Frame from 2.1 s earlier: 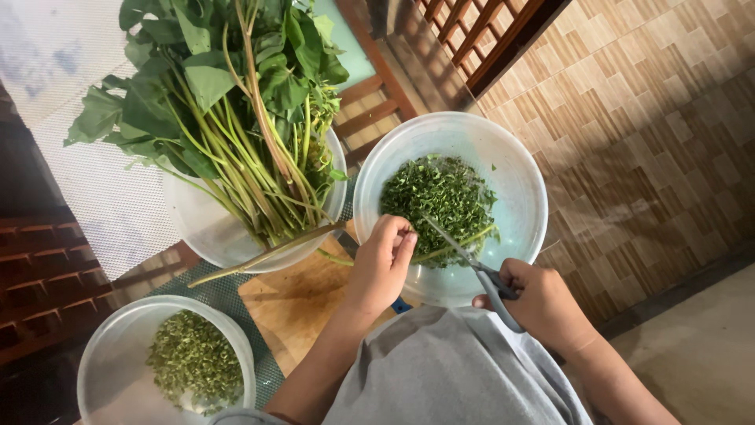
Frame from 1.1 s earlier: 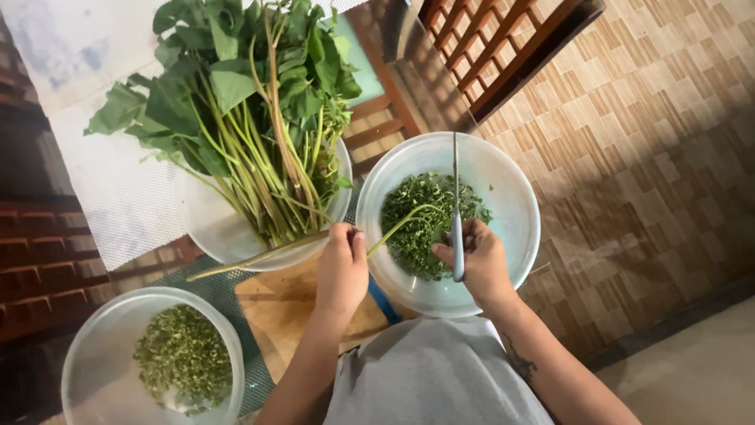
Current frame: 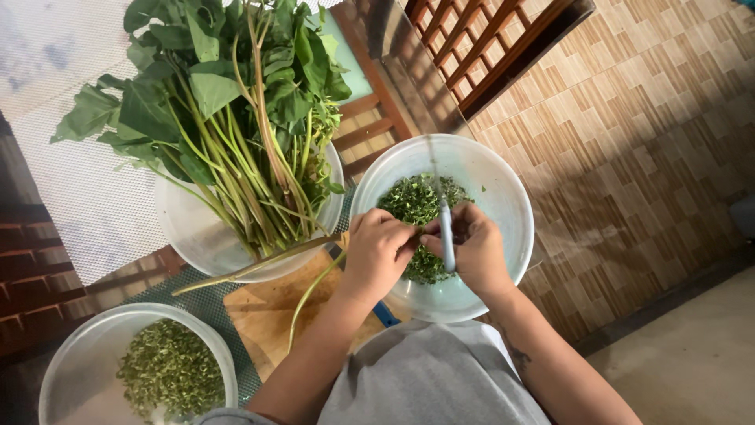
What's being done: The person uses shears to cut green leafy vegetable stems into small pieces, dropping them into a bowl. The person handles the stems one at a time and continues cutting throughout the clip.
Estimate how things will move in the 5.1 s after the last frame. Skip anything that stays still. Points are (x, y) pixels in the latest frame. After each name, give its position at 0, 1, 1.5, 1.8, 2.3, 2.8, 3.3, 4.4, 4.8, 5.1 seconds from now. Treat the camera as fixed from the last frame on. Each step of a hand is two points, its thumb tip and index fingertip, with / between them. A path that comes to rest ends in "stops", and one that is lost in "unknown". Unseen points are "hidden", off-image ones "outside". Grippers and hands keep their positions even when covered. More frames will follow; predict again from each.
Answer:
gray-handled kitchen shears: (444, 210) (461, 187) (479, 226) (469, 254) (466, 260) (454, 270) (454, 271) (458, 273) (458, 276) (466, 278)
long thin green vegetable stem: (330, 267) (341, 262) (344, 264) (347, 264) (345, 263) (342, 265) (340, 267) (336, 267) stops
left hand: (412, 244)/(417, 225) (427, 234)/(424, 223) (429, 228)/(424, 223) (429, 230)/(424, 225) (427, 236)/(421, 230) (421, 238)/(418, 231) (419, 239)/(418, 232) (419, 243)/(415, 240) stops
right hand: (426, 241)/(446, 224) (437, 223)/(447, 217) (471, 256)/(491, 244) (468, 291)/(504, 273) (458, 289)/(496, 283) (444, 303)/(480, 295) (445, 307)/(481, 298) (449, 301)/(487, 299) (454, 307)/(493, 301) (460, 306)/(500, 303)

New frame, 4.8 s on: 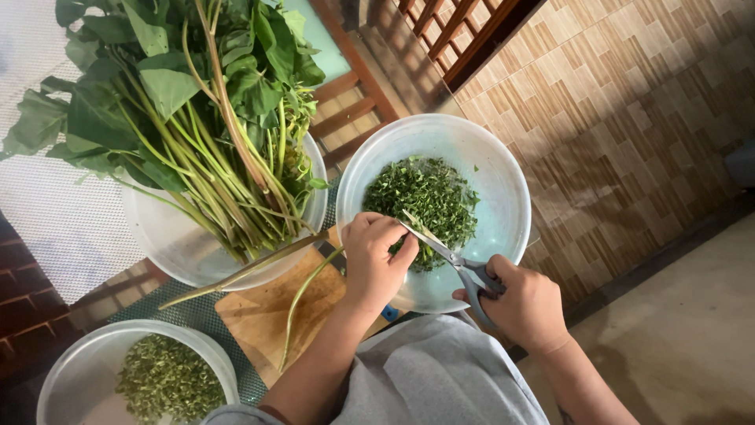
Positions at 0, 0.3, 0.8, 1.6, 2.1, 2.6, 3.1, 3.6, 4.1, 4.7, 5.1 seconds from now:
gray-handled kitchen shears: (455, 261) (464, 263) (465, 265) (458, 265) (458, 267) (466, 269) (472, 266) (437, 226) (431, 222) (436, 214) (452, 196)
long thin green vegetable stem: (326, 261) (326, 260) (326, 261) (327, 262) (327, 262) (325, 262) (325, 260) (314, 265) (299, 273) (314, 262) (316, 260)
left hand: (416, 236)/(414, 229) (416, 236)/(413, 229) (414, 236)/(411, 230) (413, 233)/(408, 229) (411, 233)/(408, 230) (415, 238)/(409, 233) (416, 239)/(411, 235) (416, 248)/(415, 255) (411, 242)/(415, 250) (408, 235)/(407, 223) (410, 243)/(408, 229)
right hand: (454, 293)/(494, 284) (459, 291)/(500, 285) (467, 297)/(504, 288) (455, 296)/(487, 289) (460, 304)/(496, 293) (469, 306)/(502, 289) (473, 298)/(507, 288) (427, 253)/(438, 236) (421, 249)/(432, 231) (421, 241)/(431, 226) (423, 235)/(437, 217)

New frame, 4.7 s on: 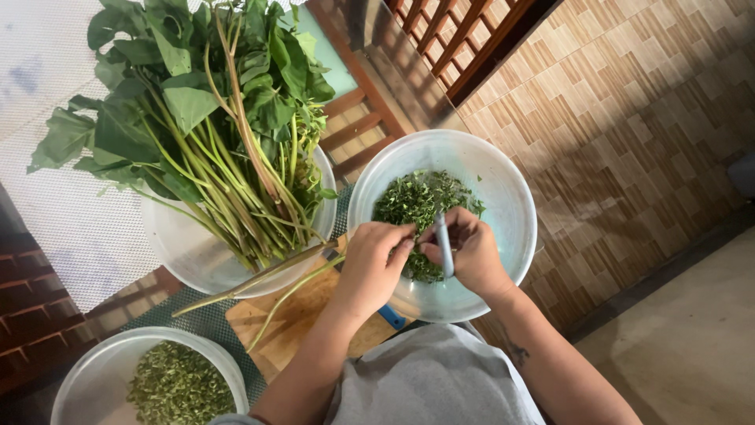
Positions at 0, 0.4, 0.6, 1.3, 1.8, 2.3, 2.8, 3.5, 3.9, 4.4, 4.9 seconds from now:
gray-handled kitchen shears: (440, 222) (456, 204) (456, 204) (438, 246) (439, 257) (442, 261) (442, 260) (442, 262) (438, 263) (443, 261) (448, 267)
right hand: (425, 249)/(436, 234) (428, 243)/(442, 225) (427, 242)/(440, 225) (430, 283)/(462, 263) (433, 296)/(472, 281) (435, 295)/(471, 285) (437, 290)/(473, 284) (438, 291)/(473, 286) (434, 300)/(473, 284) (437, 299)/(474, 284) (443, 296)/(475, 288)

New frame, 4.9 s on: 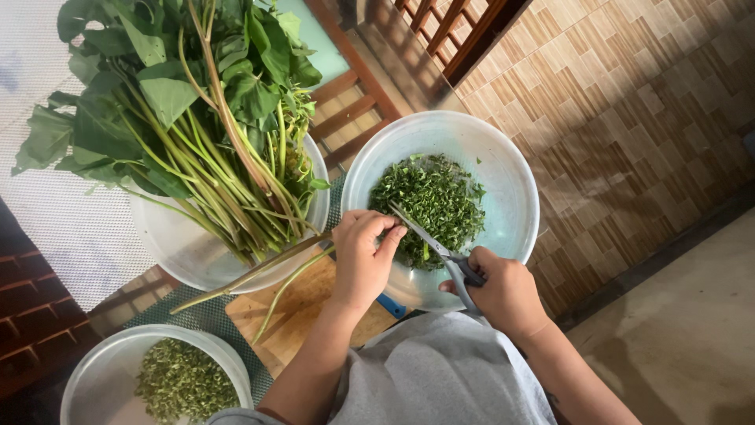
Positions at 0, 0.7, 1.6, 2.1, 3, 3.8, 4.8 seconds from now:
gray-handled kitchen shears: (445, 254) (447, 258) (449, 255) (450, 256) (467, 247) (473, 229) (460, 177)
left hand: (404, 230)/(398, 227) (406, 234)/(398, 230) (403, 232)/(398, 228) (402, 229)/(398, 223) (399, 218)/(408, 208) (409, 221)/(403, 224) (415, 226)/(416, 215)
right hand: (440, 283)/(473, 275) (444, 288)/(480, 282) (447, 285)/(481, 280) (448, 286)/(484, 276) (462, 279)/(493, 279) (463, 259)/(479, 261) (429, 216)/(444, 203)

